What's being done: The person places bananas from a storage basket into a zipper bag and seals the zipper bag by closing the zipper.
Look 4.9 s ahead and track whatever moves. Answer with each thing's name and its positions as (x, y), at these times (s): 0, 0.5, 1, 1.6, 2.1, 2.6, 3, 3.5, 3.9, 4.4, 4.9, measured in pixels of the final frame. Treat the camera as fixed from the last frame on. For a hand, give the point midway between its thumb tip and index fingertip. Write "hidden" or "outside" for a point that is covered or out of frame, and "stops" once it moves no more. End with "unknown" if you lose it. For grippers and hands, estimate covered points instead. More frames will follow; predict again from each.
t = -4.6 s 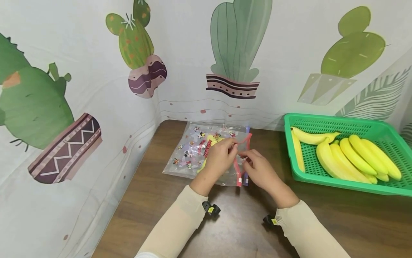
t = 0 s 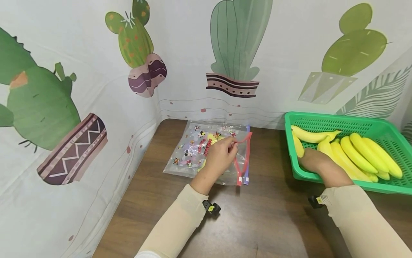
yellow banana with brown tip: hidden hidden (303, 143) (304, 141) (303, 140) (301, 139) (299, 138) (295, 138) (289, 139) (282, 142) (272, 148)

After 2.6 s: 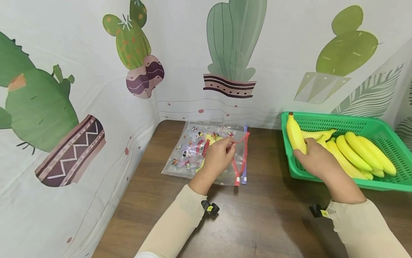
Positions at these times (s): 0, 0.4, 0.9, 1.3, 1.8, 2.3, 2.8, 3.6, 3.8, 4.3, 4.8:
yellow banana with brown tip: (296, 137) (294, 136) (289, 136) (283, 137) (278, 140) (268, 146) (262, 154) (254, 159) (253, 159) (247, 157) (244, 154)
right hand: (303, 144) (300, 143) (296, 142) (290, 144) (284, 148) (274, 157) (269, 163) (266, 169) (265, 168) (259, 163) (255, 159)

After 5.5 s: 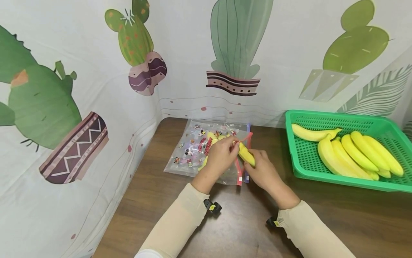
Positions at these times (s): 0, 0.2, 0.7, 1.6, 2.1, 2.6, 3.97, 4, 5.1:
yellow banana with brown tip: (244, 152) (243, 151) (238, 152) (230, 154) (223, 150) (217, 144) stops
right hand: (250, 157) (248, 157) (244, 159) (241, 155) (237, 157) (234, 158) (244, 156) (244, 156) (266, 146)

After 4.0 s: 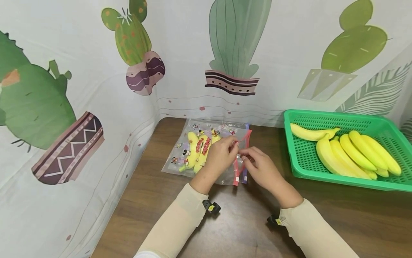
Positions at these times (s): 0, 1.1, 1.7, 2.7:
right hand: (243, 156) (264, 145) (282, 142) (302, 144)

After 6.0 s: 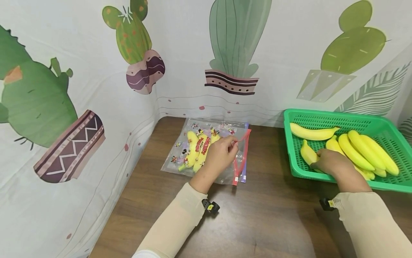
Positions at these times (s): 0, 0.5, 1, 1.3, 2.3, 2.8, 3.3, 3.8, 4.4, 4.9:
yellow banana: hidden hidden hidden (312, 148) (312, 140) (310, 139) (306, 137) (303, 136) (297, 138) (292, 140)

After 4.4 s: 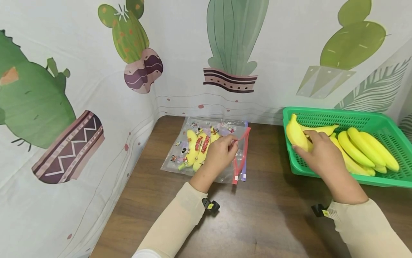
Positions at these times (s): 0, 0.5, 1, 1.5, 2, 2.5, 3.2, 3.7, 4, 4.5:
yellow banana: (297, 135) (291, 137) (284, 140) (274, 143) (264, 148) (255, 154) (246, 154) (243, 156) (242, 157) (242, 160)
right hand: (301, 139) (295, 141) (287, 144) (279, 149) (269, 155) (260, 160) (249, 159) (245, 158) stops

